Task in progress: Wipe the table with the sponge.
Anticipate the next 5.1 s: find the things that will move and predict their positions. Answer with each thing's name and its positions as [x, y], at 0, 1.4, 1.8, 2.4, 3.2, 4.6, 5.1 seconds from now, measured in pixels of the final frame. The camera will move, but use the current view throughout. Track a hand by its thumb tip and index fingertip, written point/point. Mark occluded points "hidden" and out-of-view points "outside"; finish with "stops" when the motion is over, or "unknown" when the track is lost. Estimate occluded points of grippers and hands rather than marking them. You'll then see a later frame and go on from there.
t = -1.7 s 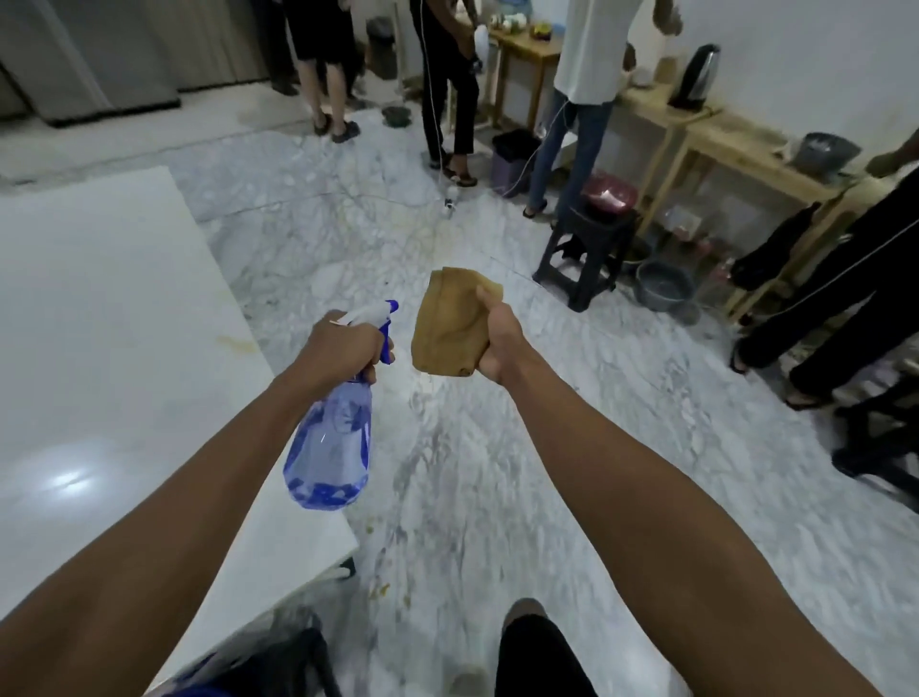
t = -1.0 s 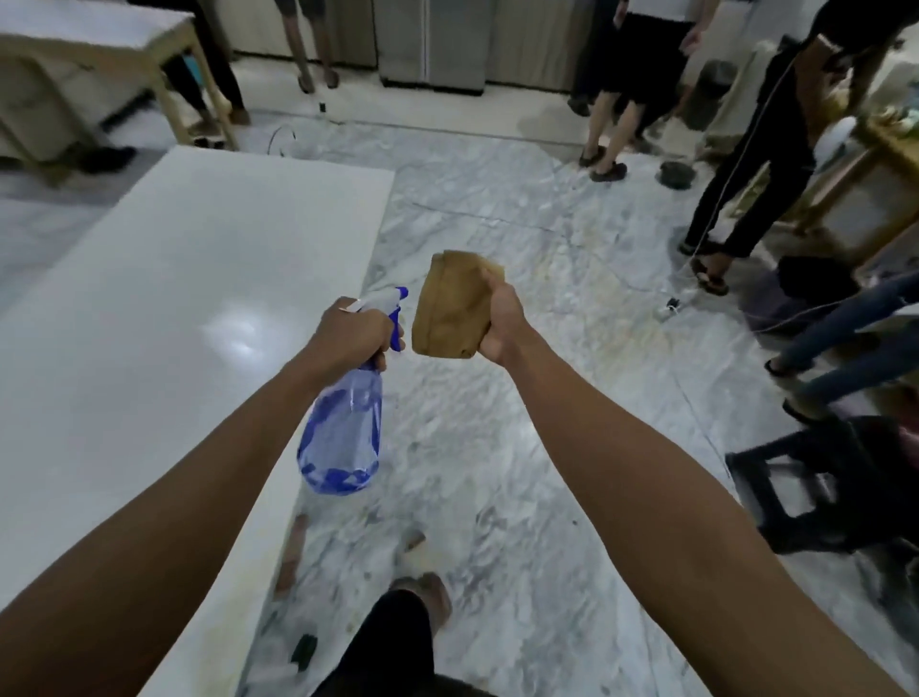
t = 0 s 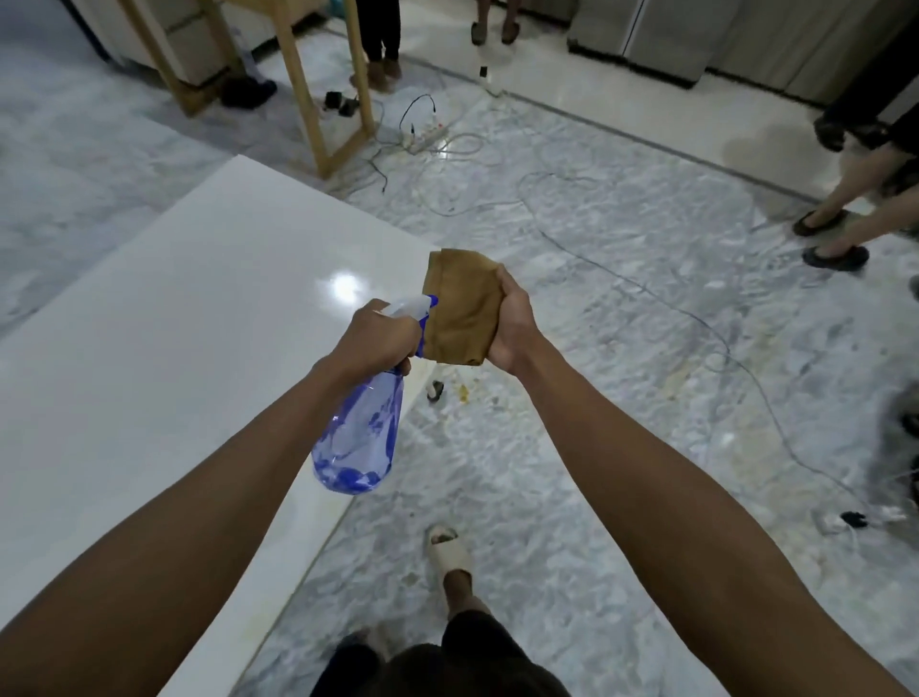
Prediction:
blue spray bottle: [365, 412] [326, 380] [265, 454] [147, 595] outside outside outside
brown sponge cloth: [462, 306] [460, 287] [428, 335] [361, 442] [227, 637] outside outside
left hand: [405, 340]/[407, 338] [355, 318]/[364, 327] unknown
right hand: [499, 266]/[455, 281] [427, 296]/[443, 273] [387, 341]/[409, 324] [308, 455]/[339, 429] [161, 662]/[191, 606] outside outside

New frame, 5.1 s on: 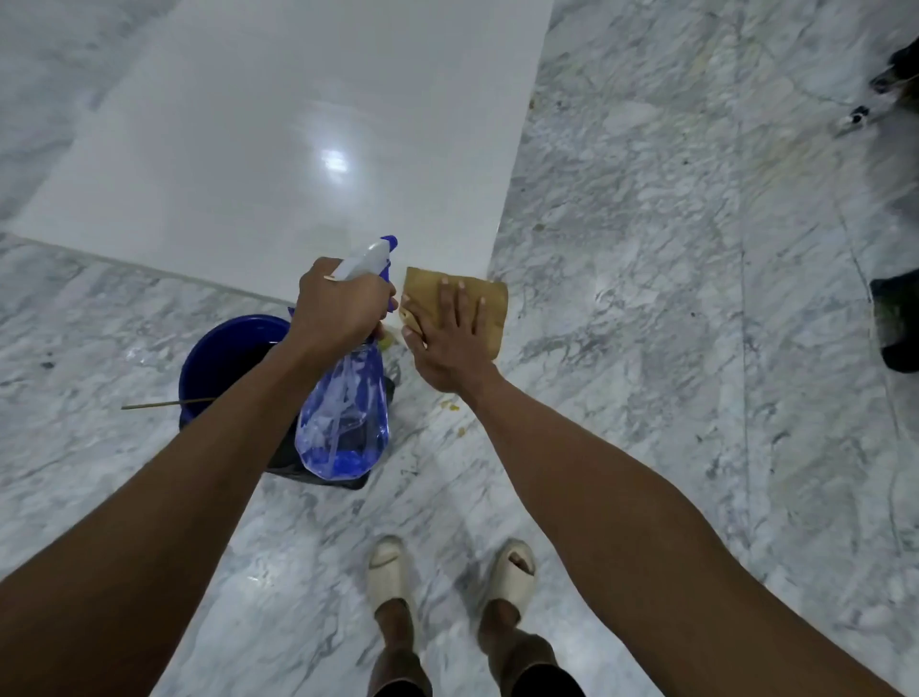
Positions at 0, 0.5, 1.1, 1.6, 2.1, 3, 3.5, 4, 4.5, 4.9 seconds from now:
blue spray bottle: [347, 385] [335, 378] [587, 82] outside outside outside outside outside outside outside
brown sponge cloth: [455, 312] [477, 326] outside outside outside outside outside outside outside outside
left hand: [371, 299]/[382, 296] [397, 262]/[400, 277] outside outside outside outside outside outside outside outside
right hand: [409, 329]/[413, 294] [498, 273]/[469, 285] outside outside outside outside outside outside outside outside

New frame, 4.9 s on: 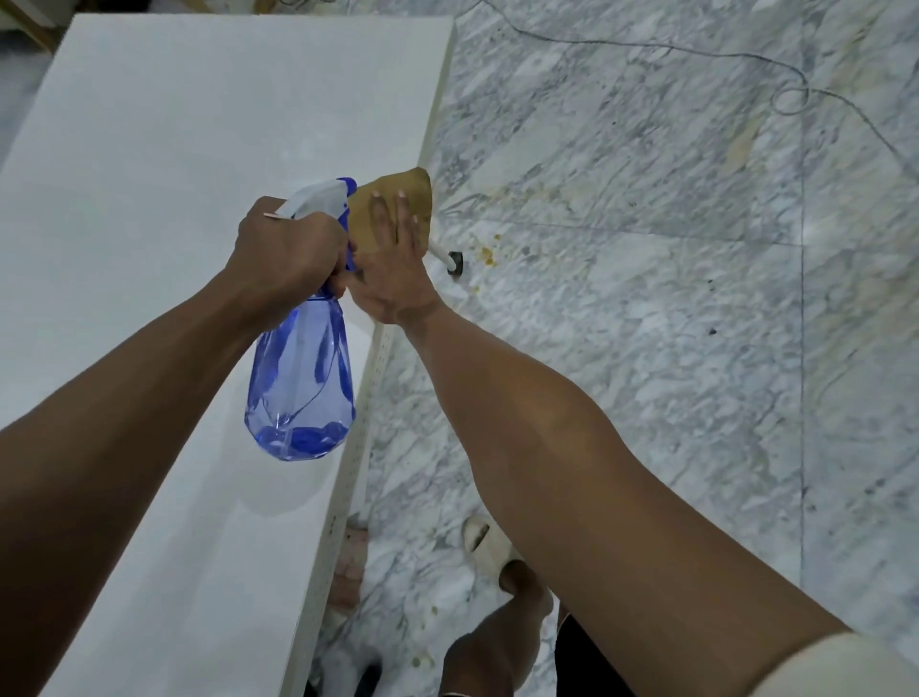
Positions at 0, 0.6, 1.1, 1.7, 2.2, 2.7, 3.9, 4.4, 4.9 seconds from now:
blue spray bottle: [304, 348] [238, 623] outside outside outside outside hidden outside outside
brown sponge cloth: [391, 214] [333, 386] [319, 442] [260, 661] outside outside outside outside outside
left hand: [323, 254]/[334, 253] [241, 528]/[264, 503] [218, 631]/[241, 619] outside outside outside unknown
right hand: [340, 264]/[340, 224] [292, 443]/[284, 398] [282, 500]/[274, 450] outside/[207, 674] outside outside unknown

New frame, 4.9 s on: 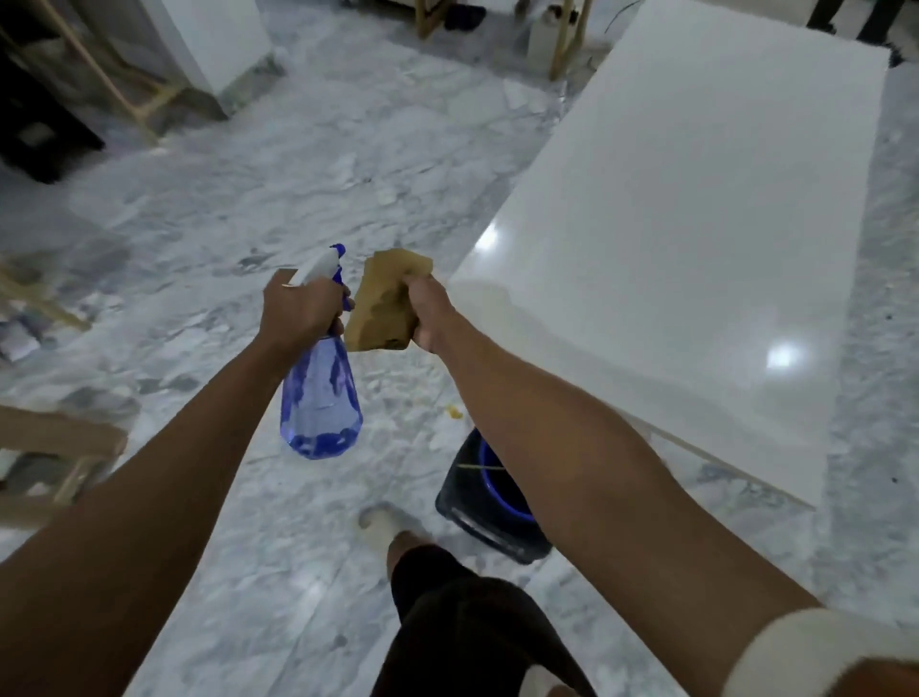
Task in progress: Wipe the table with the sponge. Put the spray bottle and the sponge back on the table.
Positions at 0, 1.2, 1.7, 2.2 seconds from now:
blue spray bottle: [320, 374] [521, 152] [560, 187] [546, 185]
brown sponge cloth: [385, 299] [534, 257] [530, 292] [515, 284]
left hand: [333, 292]/[347, 295] [568, 131]/[563, 144] [581, 183]/[591, 189] [570, 182]/[590, 184]
right hand: [402, 282]/[394, 285] [553, 252]/[551, 252] [521, 278]/[549, 283] [503, 262]/[531, 273]

